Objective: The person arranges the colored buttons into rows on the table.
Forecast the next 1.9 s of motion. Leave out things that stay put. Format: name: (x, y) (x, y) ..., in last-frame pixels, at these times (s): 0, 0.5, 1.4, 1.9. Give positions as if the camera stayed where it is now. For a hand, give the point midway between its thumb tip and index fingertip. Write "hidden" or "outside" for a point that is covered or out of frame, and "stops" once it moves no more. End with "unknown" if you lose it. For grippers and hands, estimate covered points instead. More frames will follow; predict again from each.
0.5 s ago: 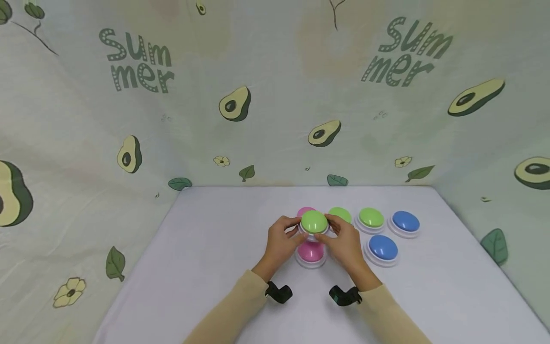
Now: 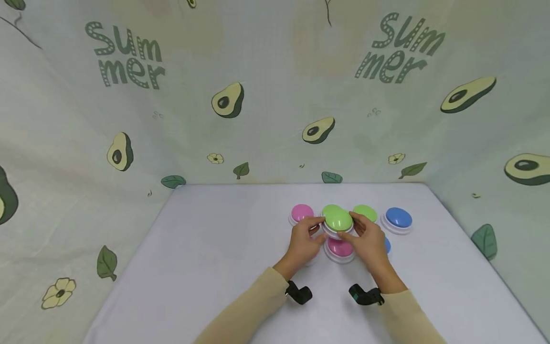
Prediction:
green button with white base: (339, 222) (371, 224) (417, 239) (418, 245)
left hand: (329, 229) (364, 236) (420, 260) (426, 266)
right hand: (349, 226) (383, 228) (427, 243) (428, 249)

